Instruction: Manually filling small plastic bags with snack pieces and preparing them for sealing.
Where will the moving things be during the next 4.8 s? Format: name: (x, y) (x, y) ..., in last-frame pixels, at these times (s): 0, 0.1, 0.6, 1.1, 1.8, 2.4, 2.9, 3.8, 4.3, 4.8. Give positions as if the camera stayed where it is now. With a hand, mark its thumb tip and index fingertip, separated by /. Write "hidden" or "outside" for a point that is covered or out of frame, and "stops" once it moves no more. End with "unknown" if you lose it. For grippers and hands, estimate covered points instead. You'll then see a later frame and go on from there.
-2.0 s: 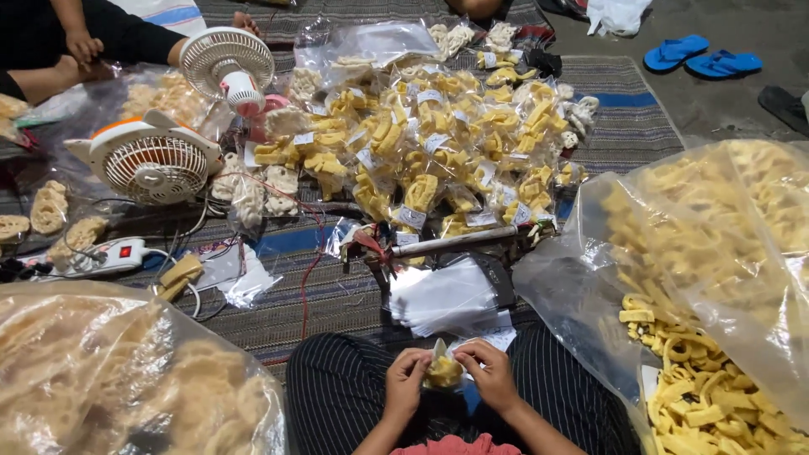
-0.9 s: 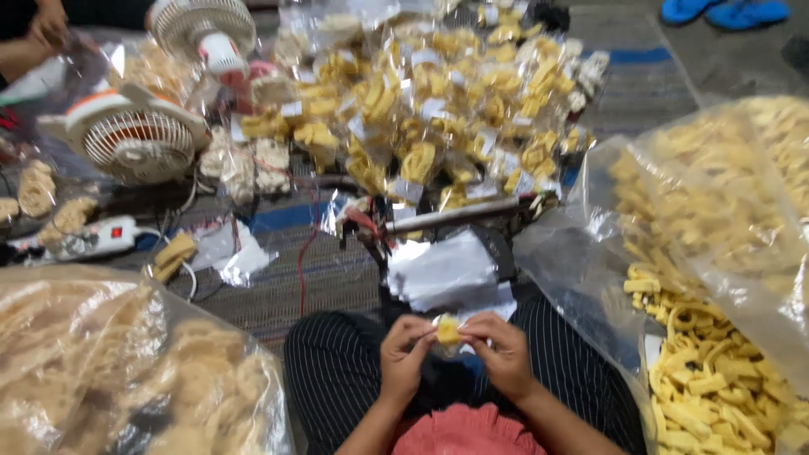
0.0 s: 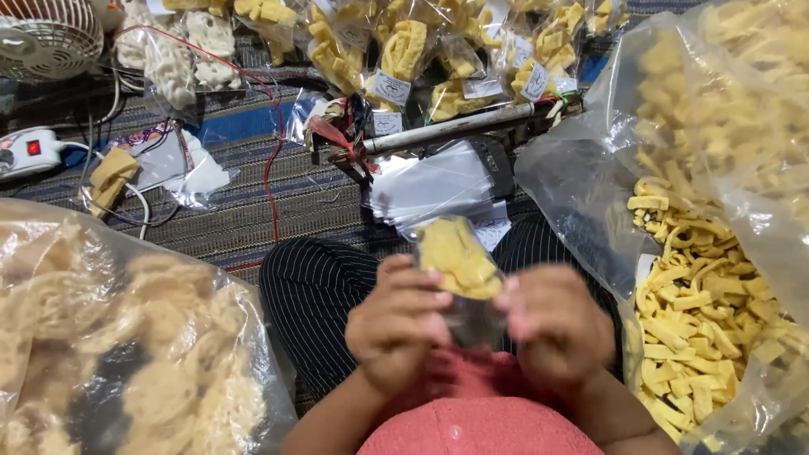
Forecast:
small clear plastic snack bag: (460, 268) (457, 257) (455, 249) (462, 239) (465, 218) (468, 212) (468, 213) (415, 275) (446, 339) outside
left hand: (449, 328)/(450, 341) (433, 275)/(436, 289) (442, 251)/(440, 233) (430, 213)/(430, 216) (420, 184)/(419, 186) (422, 178)/(423, 180) (423, 179)/(423, 181) (362, 275)/(359, 275) (351, 323)/(314, 252) (401, 283)/(367, 255)
right hand: (525, 330)/(509, 336) (508, 264)/(493, 267) (472, 247)/(471, 228) (483, 198)/(484, 206) (487, 168)/(488, 171) (491, 166)/(492, 168) (492, 166)/(494, 168) (499, 285)/(498, 249) (476, 366)/(429, 310) (461, 320)/(440, 287)

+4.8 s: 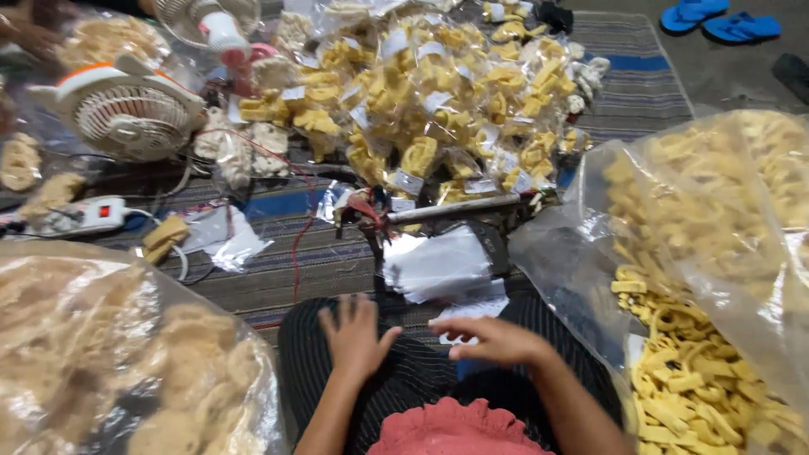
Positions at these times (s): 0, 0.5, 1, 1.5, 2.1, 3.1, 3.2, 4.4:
small clear plastic snack bag: hidden hidden (440, 250) (453, 270) (459, 333) (459, 335) (467, 338) (455, 349)
left hand: (398, 329)/(367, 303) (442, 268)/(431, 257) (434, 265)/(431, 268) (452, 267)/(451, 272) (425, 352)/(414, 343) (461, 344)/(463, 316) (465, 351)/(473, 339) (441, 355)/(442, 351)
right hand: (452, 357)/(434, 327) (474, 361)/(470, 343) (475, 354)/(474, 341) (487, 343)/(494, 307) (478, 330)/(474, 269) (475, 340)/(473, 334) (477, 341)/(473, 333) (591, 266)/(597, 231)

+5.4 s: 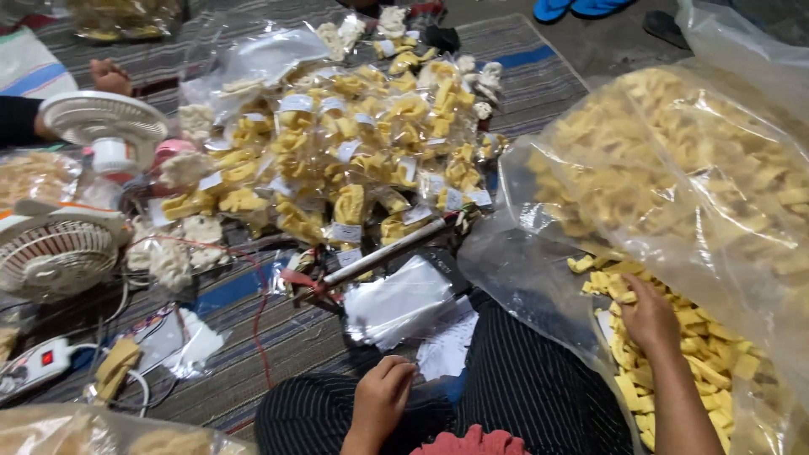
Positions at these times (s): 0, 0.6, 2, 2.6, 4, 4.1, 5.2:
small clear plastic snack bag: (423, 387) (428, 380) (422, 379) (422, 375) (362, 367) (346, 369) (335, 381)
handful of yellow snack strips: (626, 294) (440, 345) (419, 358) (422, 364) (365, 370) (349, 373) (339, 389)
left hand: (411, 378)/(412, 370) (421, 378)/(422, 372) (428, 393)/(430, 382) (424, 394)/(425, 386) (382, 400)/(375, 360) (372, 400)/(361, 360) (356, 411)/(345, 375)
right hand: (621, 303)/(625, 275) (430, 352)/(421, 321) (423, 379)/(410, 365) (428, 371)/(409, 366) (441, 307)/(437, 311) (439, 318)/(435, 323) (431, 352)/(431, 351)

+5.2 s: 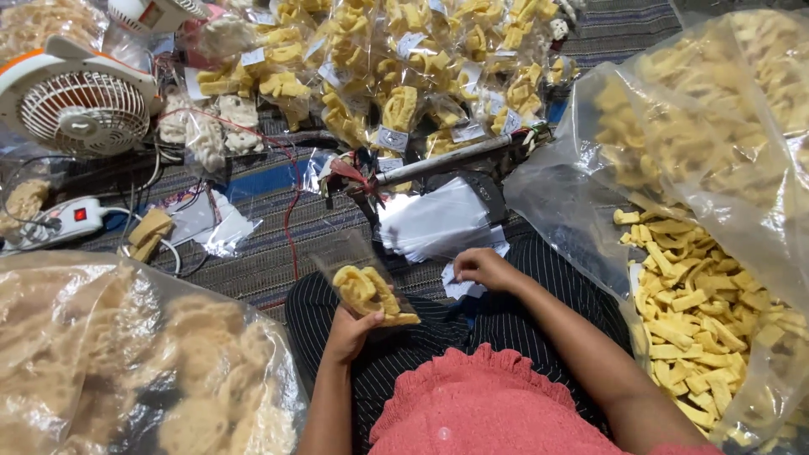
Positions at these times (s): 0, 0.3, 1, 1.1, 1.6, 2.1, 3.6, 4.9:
small clear plastic snack bag: (365, 287) (429, 269) (446, 292) (447, 292) (443, 270) (464, 269) (460, 228) (451, 188)
handful of yellow snack strips: (368, 294) (422, 278) (439, 298) (440, 299) (432, 276) (466, 265) (464, 239) (451, 185)
small white paper label: (460, 278) (485, 224) (460, 282) (460, 279) (464, 251) hidden (455, 213) hidden
left hand: (383, 316)/(374, 283) (428, 310)/(426, 274) (448, 314)/(446, 272) (446, 313)/(445, 272) (435, 309)/(428, 253) (468, 317)/(462, 314) (424, 200)/(424, 206) (441, 195)/(439, 202)
right hand: (458, 278)/(459, 277) (499, 224)/(497, 218) (478, 286)/(486, 288) (479, 287)/(487, 291) (499, 257)/(487, 233) (496, 321)/(510, 313) (473, 185)/(476, 194) (463, 184)/(477, 152)

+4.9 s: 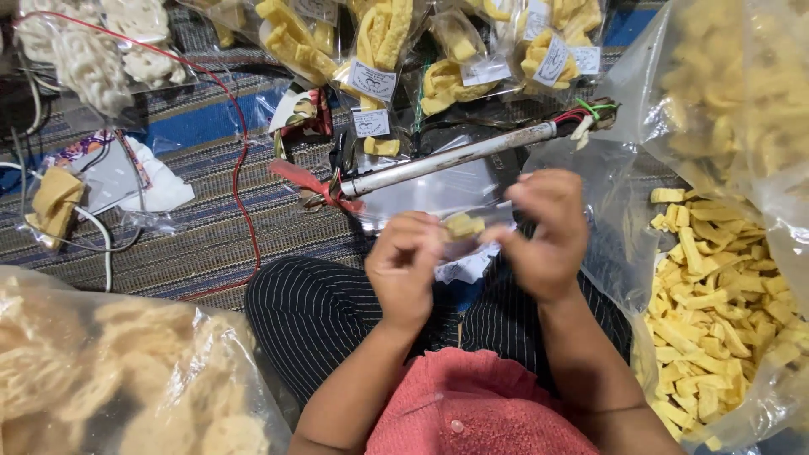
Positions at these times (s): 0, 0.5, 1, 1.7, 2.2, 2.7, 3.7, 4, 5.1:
small clear plastic snack bag: (461, 231) (431, 289) hidden hidden hidden hidden hidden hidden hidden
small clear plastic snack bag: hidden hidden hidden (429, 188) (462, 319) (453, 325) (461, 362) (487, 349) (474, 334)
handful of yellow snack strips: (461, 227) (439, 305) hidden hidden hidden hidden hidden hidden hidden
left hand: (445, 235)/(441, 243) (450, 312)/(378, 246) (409, 258)/(410, 238) (419, 188)/(418, 192) (459, 304)/(462, 309) (446, 300)/(457, 303) (460, 379)/(469, 373) (458, 365)/(465, 360) (451, 334)/(453, 319)
right hand: (479, 234)/(506, 189) (432, 339)/(443, 282) (466, 284)/(460, 242) (458, 325)/(447, 300) (472, 307)/(487, 250) (457, 321)/(470, 275) (476, 367)/(467, 359) (507, 354)/(504, 338) (675, 245)/(671, 241)

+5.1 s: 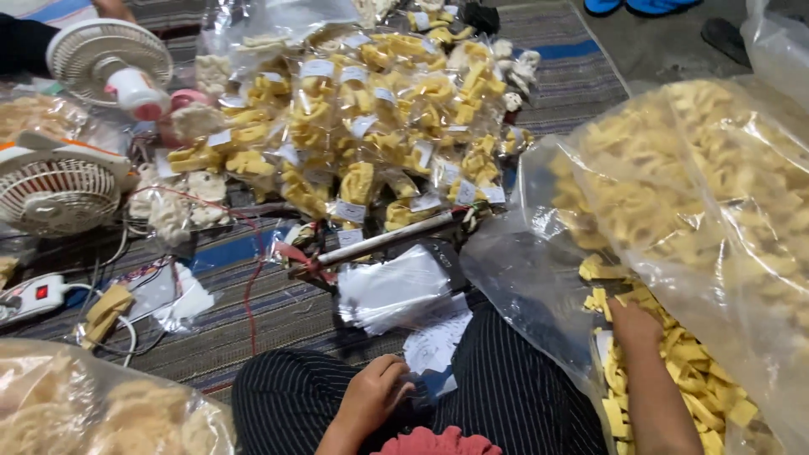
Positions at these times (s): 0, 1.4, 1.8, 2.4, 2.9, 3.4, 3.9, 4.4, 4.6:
small clear plastic snack bag: (427, 385) (404, 399) (407, 395) (427, 380) (424, 370) (419, 371) (415, 368) stops
handful of yellow snack strips: hidden (623, 336) (609, 356) (439, 333) (432, 345) (419, 360) stops
left hand: (408, 388)/(407, 372) (392, 382)/(395, 374) (393, 382)/(399, 372) (419, 386)/(425, 380) (420, 391)/(421, 386) (422, 391)/(424, 387) (423, 386)/(425, 381) (414, 385)/(416, 380) (415, 382)/(417, 376)
right hand: (618, 313)/(616, 312) (612, 329)/(622, 328) (592, 352)/(605, 348) (429, 312)/(432, 298) (421, 339)/(423, 318) (413, 356)/(409, 340) (431, 366)/(406, 349) (430, 364)/(408, 329) (437, 353)/(417, 321)

